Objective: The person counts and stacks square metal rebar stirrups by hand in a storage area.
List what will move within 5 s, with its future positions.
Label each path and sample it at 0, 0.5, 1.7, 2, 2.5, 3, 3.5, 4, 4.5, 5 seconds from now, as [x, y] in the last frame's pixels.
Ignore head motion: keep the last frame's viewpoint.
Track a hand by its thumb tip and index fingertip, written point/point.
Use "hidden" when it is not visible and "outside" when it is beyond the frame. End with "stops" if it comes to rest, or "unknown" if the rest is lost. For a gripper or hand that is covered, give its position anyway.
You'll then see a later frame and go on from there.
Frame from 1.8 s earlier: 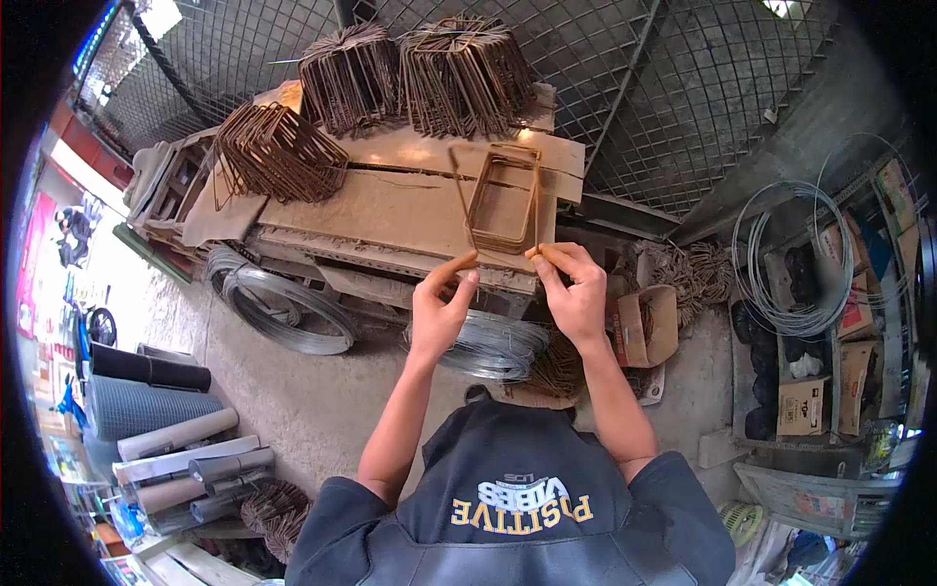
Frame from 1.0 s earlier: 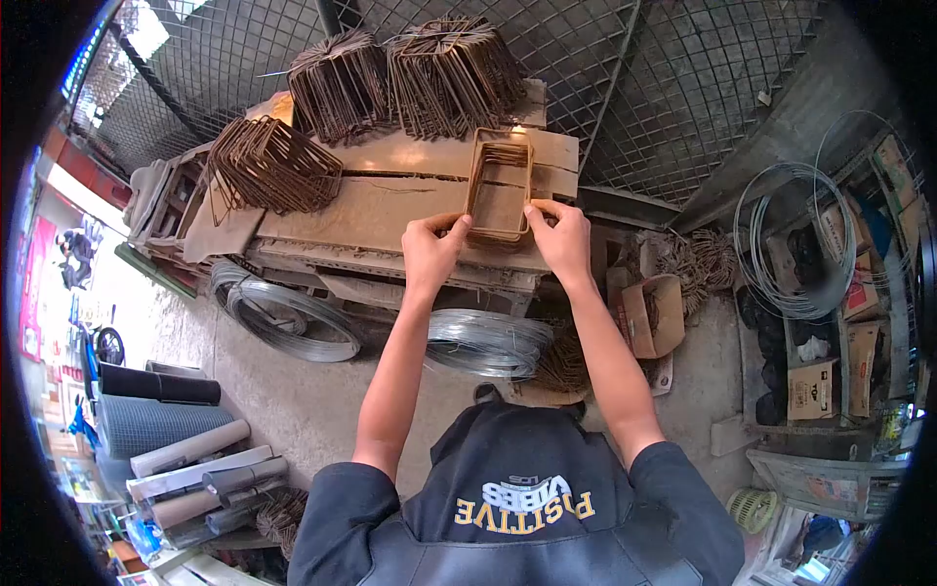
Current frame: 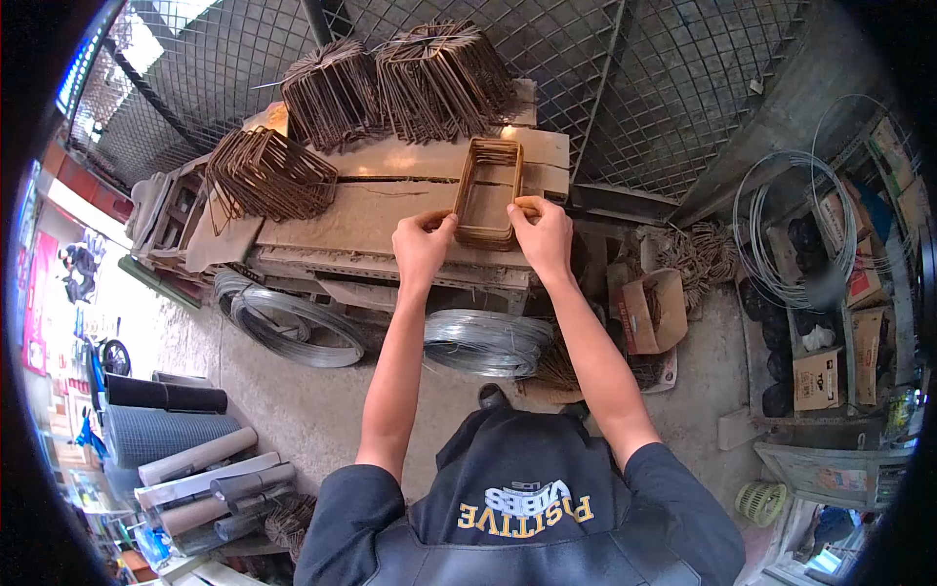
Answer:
rusty rectangular rebar stirrup: hidden hidden hidden hidden hidden hidden [584, 329] [644, 298] [643, 330] [581, 303]
left hand: [451, 216]/[445, 214] [452, 217]/[446, 211] [598, 361]/[595, 355] [573, 375]/[573, 372] [533, 349]/[530, 352] [525, 346]/[522, 345] [584, 344]/[584, 341] [642, 323]/[641, 317] [623, 364]/[626, 349] [541, 318]/[553, 300]
right hand: [513, 205]/[519, 203] [511, 218]/[521, 203] [654, 351]/[651, 346] [616, 370]/[614, 364] [534, 367]/[536, 355] [528, 354]/[527, 347] [577, 351]/[572, 349] [641, 333]/[632, 329] [695, 294]/[668, 313] [646, 325]/[629, 327]

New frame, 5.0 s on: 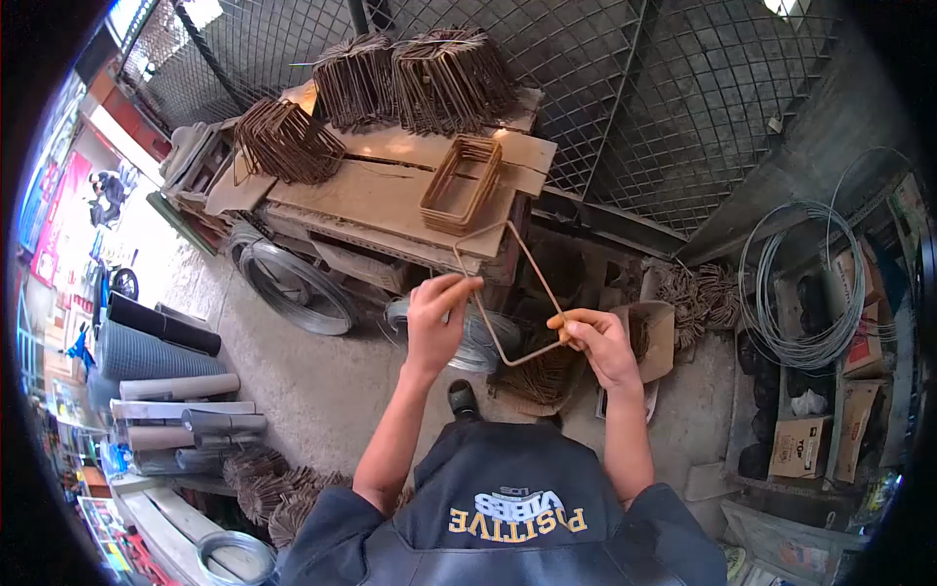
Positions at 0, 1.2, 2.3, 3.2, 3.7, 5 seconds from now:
rusty rectangular rebar stirrup: [511, 292] [461, 177] stops
left hand: [464, 295]/[475, 279] [444, 154]/[448, 147] [481, 236]/[481, 208] [525, 380]/[525, 380] [507, 358]/[505, 359] [542, 351]/[540, 350]
right hand: [568, 323]/[552, 323] [459, 205]/[463, 197] [574, 308]/[575, 295] [571, 357]/[569, 353] [537, 337]/[540, 325] [618, 338]/[618, 333]

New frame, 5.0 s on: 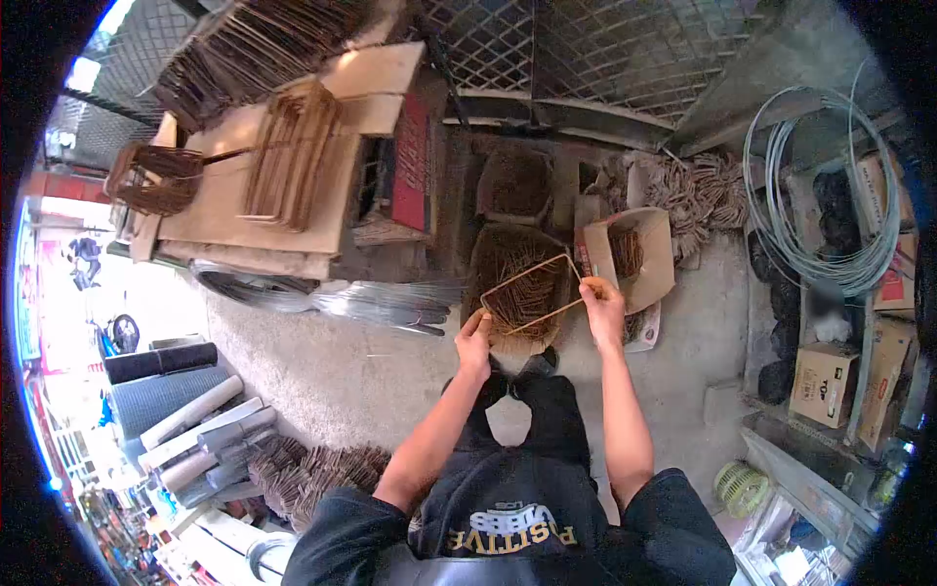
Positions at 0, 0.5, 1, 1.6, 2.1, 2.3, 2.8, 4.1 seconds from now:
rusty rectangular rebar stirrup: [533, 294] [493, 316] [264, 258] [261, 151] [273, 152] stops
left hand: [485, 315]/[486, 311] [405, 319]/[410, 303] [205, 199]/[226, 178] [262, 89]/[270, 76] [275, 92]/[284, 80] [275, 93]/[286, 82] [254, 105]/[258, 78] [491, 342]/[493, 340]
right hand: [583, 286]/[584, 279] [568, 328]/[565, 318] [309, 367]/[295, 354] [236, 232]/[228, 223] [242, 227]/[244, 216] [244, 227]/[244, 215] [252, 234]/[248, 219] [548, 322]/[546, 317]

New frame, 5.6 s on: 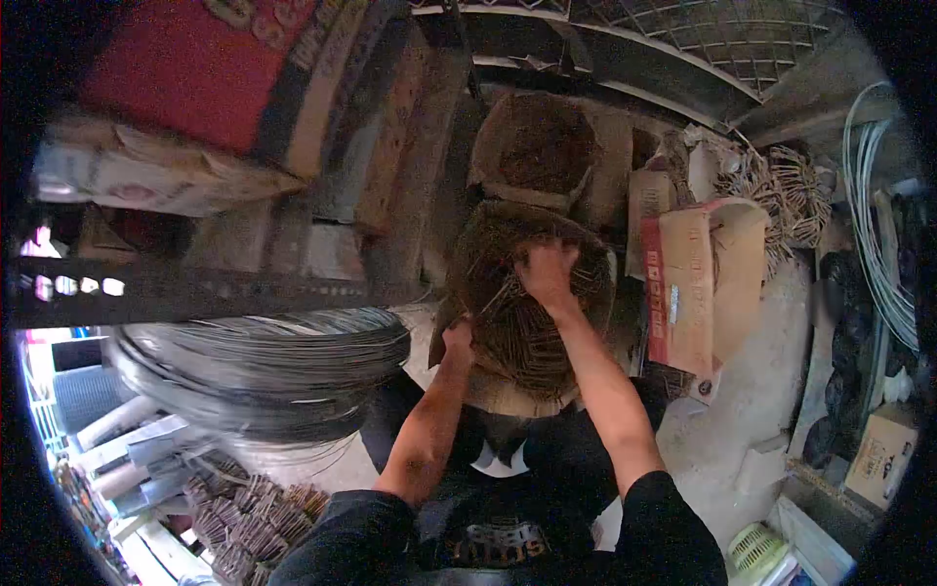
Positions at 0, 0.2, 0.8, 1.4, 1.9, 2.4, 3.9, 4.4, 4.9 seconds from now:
rusty rectangular rebar stirrup: [495, 290] [526, 288] [804, 479] hidden hidden hidden hidden hidden hidden
left hand: [464, 311]/[471, 311] [478, 331]/[481, 326] outside/[350, 538] unknown
right hand: [518, 262]/[522, 247] [581, 289]/[583, 265] unknown

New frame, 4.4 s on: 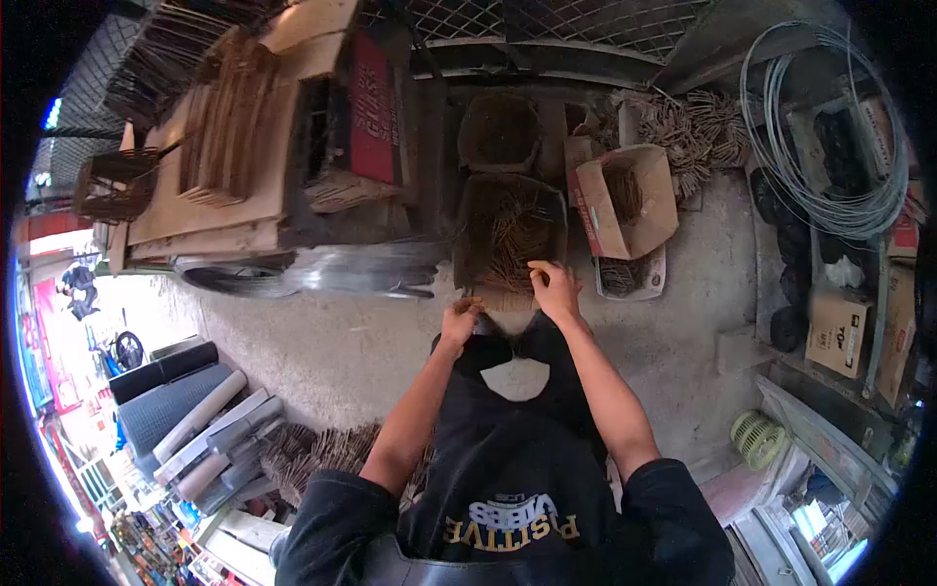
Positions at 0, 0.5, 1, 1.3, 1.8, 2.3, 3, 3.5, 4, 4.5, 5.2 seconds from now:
rusty rectangular rebar stirrup: hidden hidden hidden [485, 235] [538, 241] [499, 233] [189, 176] [195, 115] [206, 112] stops
left hand: [479, 304]/[481, 299] [475, 251]/[478, 252] [479, 253]/[481, 253] [474, 262]/[475, 260] [492, 277]/[494, 269] [409, 303]/[406, 278] [124, 196]/[128, 174] [189, 59]/[204, 44] [208, 53]/[220, 40] [204, 57]/[215, 43] [159, 194]/[154, 168]
right hand: [534, 274]/[531, 264] [499, 227]/[501, 214] [502, 221]/[503, 218] [507, 221]/[509, 218] [590, 245]/[590, 238] [589, 249]/[588, 236] [252, 256]/[245, 227] [157, 212]/[154, 199] [162, 208]/[162, 198] [171, 212]/[169, 202] [430, 255]/[422, 238]

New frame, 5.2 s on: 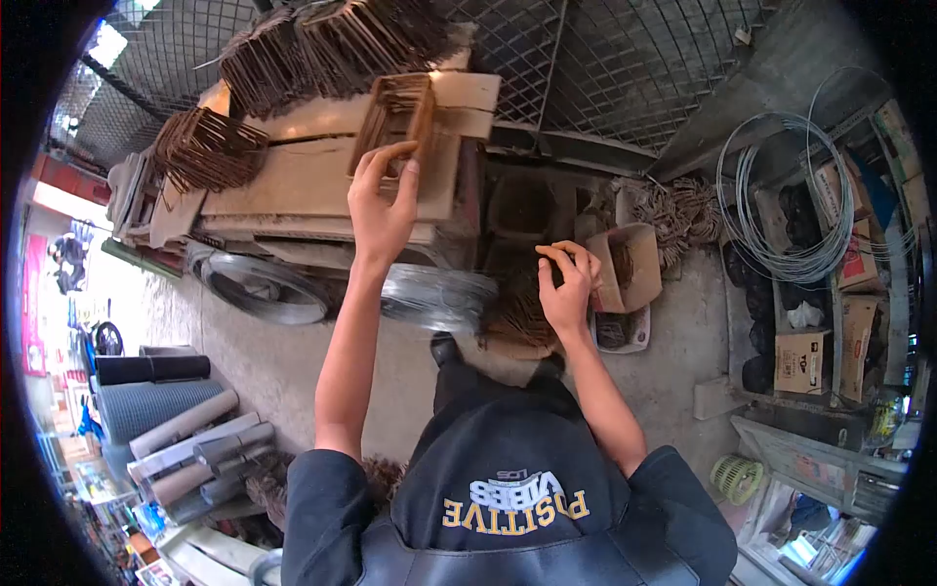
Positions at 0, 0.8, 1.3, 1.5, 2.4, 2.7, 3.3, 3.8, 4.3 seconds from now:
rusty rectangular rebar stirrup: hidden hidden hidden hidden [547, 293] [578, 290] [539, 239] [401, 116] [381, 120]
left hand: [413, 165]/[412, 146] [520, 340]/[521, 336] [498, 310]/[499, 308] [492, 307]/[493, 305] [518, 299]/[517, 296] [543, 294]/[540, 291] [478, 229]/[473, 212] [362, 70]/[370, 58] [385, 73]/[394, 67]
right hand: [544, 264]/[541, 253] [578, 318]/[575, 312] [528, 288]/[525, 281] [514, 280]/[513, 272] [578, 300]/[582, 290] [614, 297]/[620, 291] [586, 272]/[585, 256] [431, 203]/[424, 189] [368, 175]/[369, 165]

